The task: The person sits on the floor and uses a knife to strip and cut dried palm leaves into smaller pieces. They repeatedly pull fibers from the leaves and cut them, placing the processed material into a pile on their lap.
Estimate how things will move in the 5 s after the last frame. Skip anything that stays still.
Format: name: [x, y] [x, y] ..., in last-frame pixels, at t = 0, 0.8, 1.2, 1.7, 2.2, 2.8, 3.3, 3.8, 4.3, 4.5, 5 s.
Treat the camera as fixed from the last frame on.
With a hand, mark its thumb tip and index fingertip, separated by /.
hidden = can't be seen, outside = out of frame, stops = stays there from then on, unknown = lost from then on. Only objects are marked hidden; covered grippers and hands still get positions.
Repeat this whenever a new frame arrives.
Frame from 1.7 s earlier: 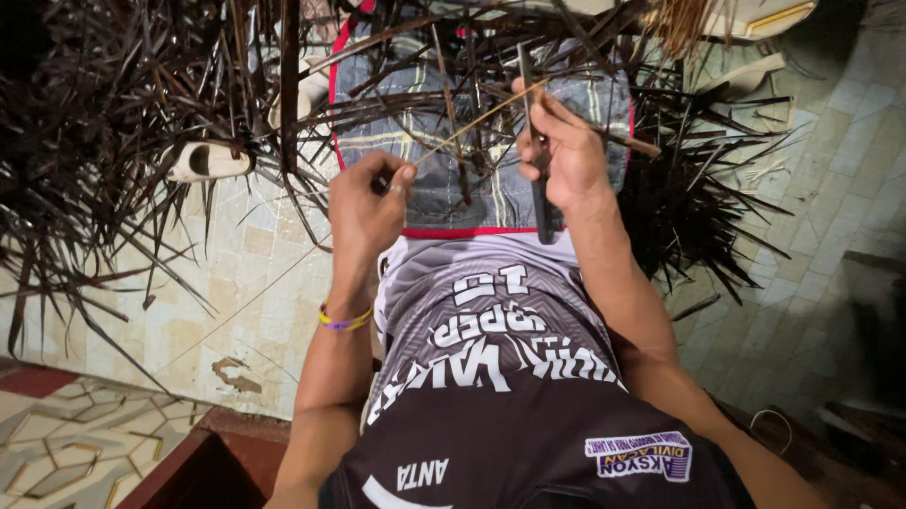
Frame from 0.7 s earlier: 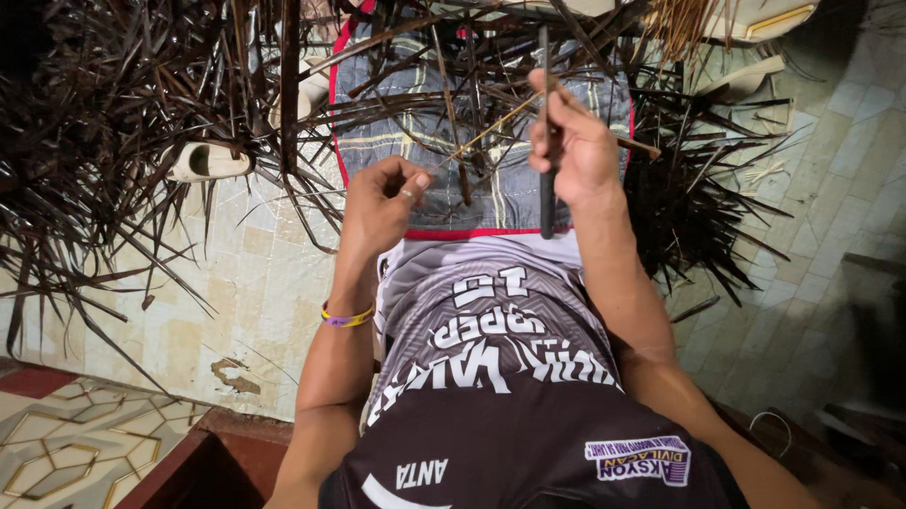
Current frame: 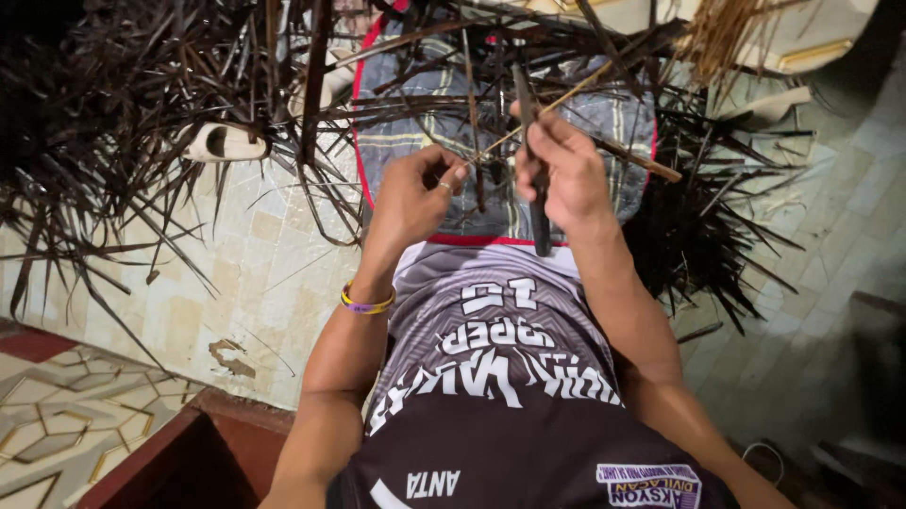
black-handled knife: [532, 158] [544, 148] [499, 199] [556, 151] [514, 188] [527, 184] [591, 149] [585, 153] [506, 193] [557, 165] [602, 153]
thin tan palm midrib: [474, 158] [492, 140] [512, 124] [519, 131] [541, 114] [536, 111] [503, 139] [465, 145] [524, 122] [491, 147] [480, 141]
left hand: [463, 171]/[458, 183] [434, 169]/[442, 186] [461, 154]/[461, 170] [427, 173]/[432, 183] [476, 152]/[481, 156] [460, 162]/[465, 172] [415, 180]/[417, 185] [427, 164]/[432, 161] [464, 157]/[471, 163] [456, 165]/[460, 179] [407, 158]/[419, 164]
right hand: [528, 132]/[513, 109] [552, 114]/[532, 96] [480, 168]/[467, 138] [560, 119]/[548, 94] [512, 158]/[498, 130] [520, 148]/[504, 123] [601, 114]/[586, 87] [606, 95]/[594, 103] [490, 164]/[471, 130] [559, 120]/[538, 105] [584, 116]/[574, 118]

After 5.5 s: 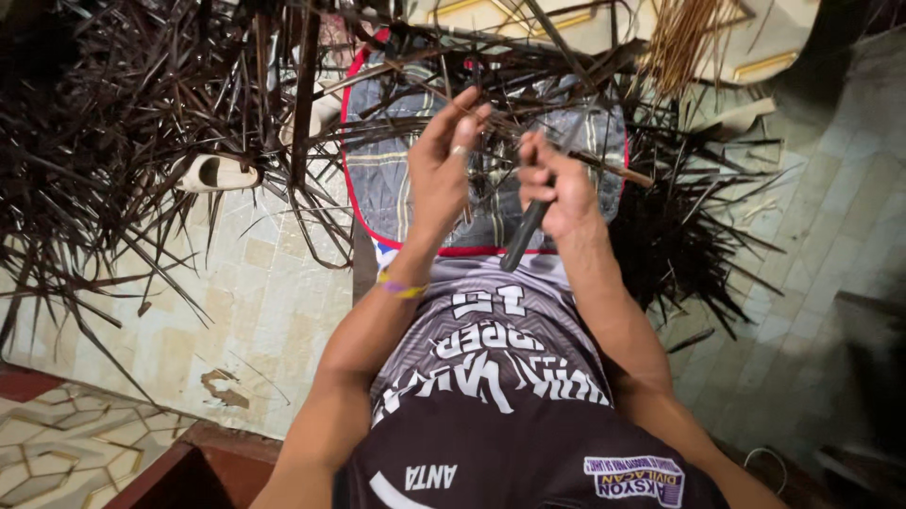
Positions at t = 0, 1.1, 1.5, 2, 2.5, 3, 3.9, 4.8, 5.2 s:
black-handled knife: [548, 187] [516, 181] [515, 203] [529, 179] [527, 173] [531, 179] [554, 166] [569, 157] [496, 225]
thin tan palm midrib: [507, 130] [458, 169] [509, 144] [486, 153] [487, 150] [493, 143] [496, 146] [426, 129] [562, 9]
left hand: [472, 121]/[473, 93] [462, 171]/[476, 178] [459, 184]/[470, 197] [419, 203]/[430, 191] [400, 208]/[402, 218] [438, 175]/[440, 180] [392, 195]/[396, 195] [240, 156]/[241, 149] outside
right hand: [538, 137]/[528, 139] [508, 153]/[496, 136] [499, 176]/[484, 150] [522, 147]/[513, 125] [522, 141]/[516, 126] [526, 139]/[517, 121] [557, 138]/[543, 114] [573, 112]/[556, 104] [450, 214]/[439, 204]

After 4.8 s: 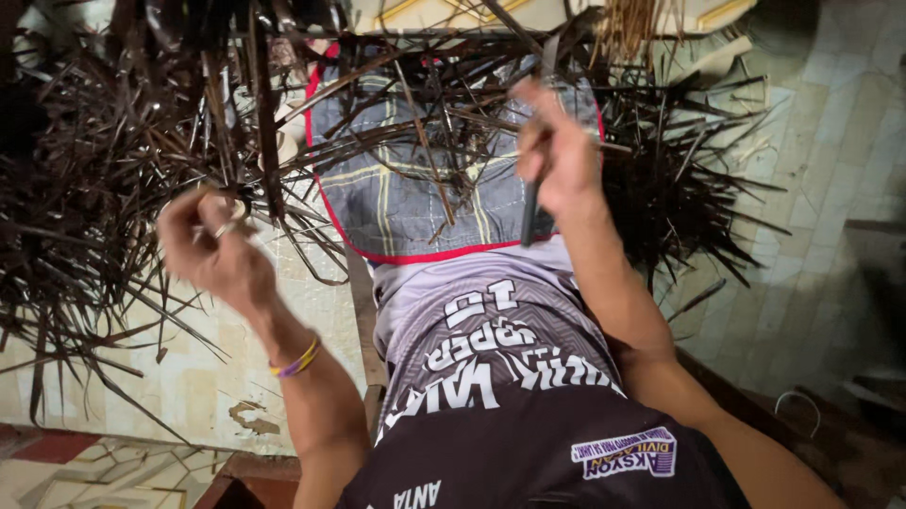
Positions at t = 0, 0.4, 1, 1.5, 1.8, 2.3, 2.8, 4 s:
black-handled knife: [539, 141] [476, 223] [657, 32] [604, 105] [632, 36] [556, 125] [575, 91] [616, 65]
thin tan palm midrib: [389, 139] outside [625, 7] [592, 37] outside hidden hidden hidden
left hand: [208, 200]/[207, 193] outside [475, 151]/[467, 125] [406, 152]/[393, 143] [402, 150]/[396, 146] [408, 145]/[393, 136] [386, 149]/[369, 139] [382, 147]/[370, 137]
right hand: [535, 96]/[517, 91] [428, 221]/[416, 212] [610, 43]/[613, 55] [572, 113]/[594, 116] [602, 42]/[614, 61] [545, 119]/[547, 109] [539, 99]/[572, 61] [591, 59]/[611, 53]

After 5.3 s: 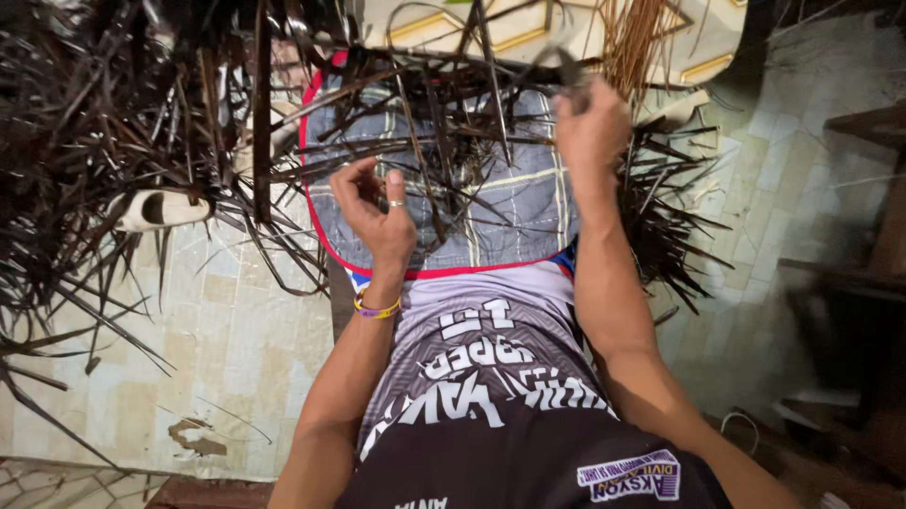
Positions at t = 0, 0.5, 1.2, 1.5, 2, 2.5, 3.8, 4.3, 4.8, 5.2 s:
black-handled knife: [580, 99] [563, 164] [527, 204] [541, 216] [543, 214] [543, 212] [531, 210] [511, 196] [502, 222] [482, 206]
long dark dried palm leaf: hidden hidden hidden hidden hidden hidden [356, 72] [367, 69] [399, 72] [448, 73]
left hand: [388, 171]/[375, 162] [391, 172]/[371, 163] [405, 146]/[385, 137] [411, 39]/[376, 11] outside outside [385, 167]/[408, 160] [372, 159]/[396, 150] [384, 168]/[411, 162] [412, 171]/[421, 171]
right hand: [565, 95]/[568, 91] [536, 176]/[558, 166] [516, 202]/[503, 206] [533, 196]/[511, 199] [535, 193]/[513, 194] [537, 187]/[511, 194] [521, 183]/[491, 184] [492, 197]/[482, 187] [478, 194]/[455, 201] [472, 191]/[455, 206]

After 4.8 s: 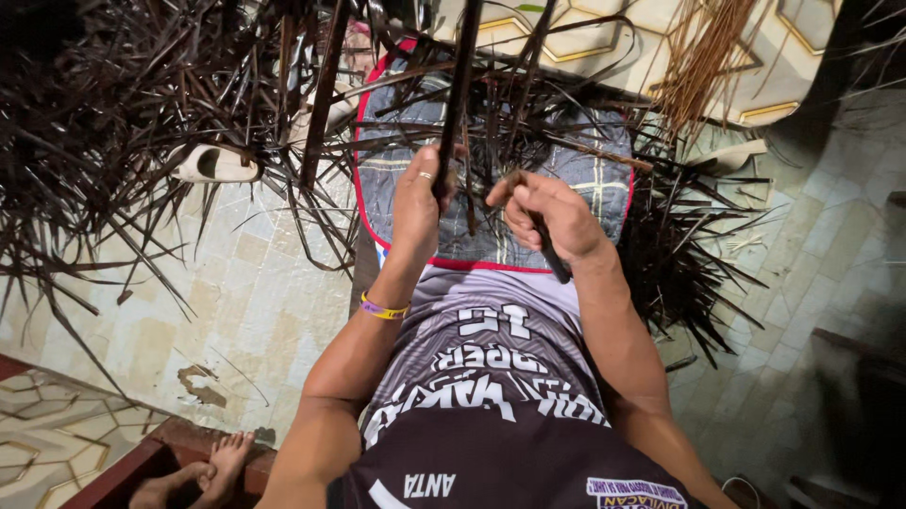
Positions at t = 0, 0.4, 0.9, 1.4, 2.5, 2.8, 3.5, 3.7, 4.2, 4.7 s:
black-handled knife: [535, 219] [518, 201] [532, 207] [527, 214] [552, 202] [535, 209] [539, 201] [539, 207] [602, 189] [568, 179]
long dark dried palm leaf: [463, 59] [509, 68] [511, 78] [533, 78] [682, 123] [627, 128] [583, 147] [578, 142] [534, 141] [589, 130]
left hand: [431, 149]/[458, 148] [457, 157]/[465, 158] [463, 159]/[472, 160] [459, 164]/[468, 165] [450, 196]/[461, 189] [474, 204]/[455, 145] [489, 202]/[480, 144] [507, 175]/[505, 167] [369, 178]/[379, 181] [523, 147]/[522, 144]
right hand: [517, 188]/[493, 192] [511, 185]/[492, 197] [509, 208]/[517, 206] [506, 209]/[510, 219] [543, 174]/[541, 168] [524, 180]/[520, 168] [534, 165]/[530, 161] [535, 166]/[527, 162] [619, 149]/[603, 143] [552, 151]/[551, 163]

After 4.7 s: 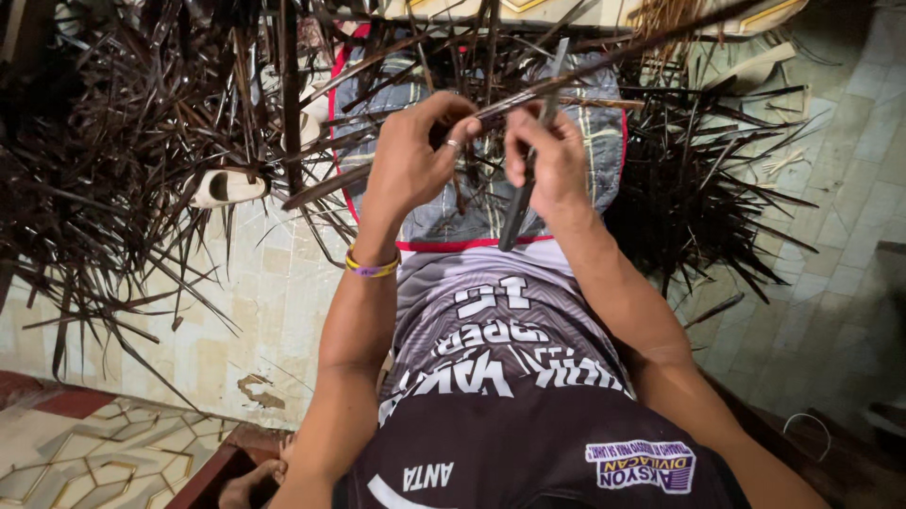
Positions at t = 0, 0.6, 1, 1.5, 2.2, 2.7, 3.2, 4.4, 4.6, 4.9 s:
black-handled knife: [535, 144] [574, 139] [523, 161] [566, 145] [495, 199] [498, 177] [491, 183] [478, 190] [492, 194] [496, 194]
long dark dried palm leaf: [545, 88] [443, 105] [254, 63] [337, 165] [317, 202] [319, 235] [332, 202] [275, 225] [294, 237] [283, 237]
left hand: [477, 121]/[478, 118] [406, 128]/[416, 115] [279, 82]/[261, 58] [405, 145]/[397, 142] [411, 134]/[405, 140] [415, 151]/[411, 152] [398, 130]/[421, 135] [362, 122]/[373, 117] [383, 124]/[391, 121] [383, 126]/[394, 125]
right hand: [512, 118]/[514, 131] [556, 98]/[572, 74] [485, 144]/[483, 121] [547, 107]/[540, 106] [472, 162]/[467, 173] [483, 143]/[486, 116] [475, 150]/[483, 118] [466, 173]/[457, 154] [469, 162]/[462, 143] [470, 169]/[464, 151]

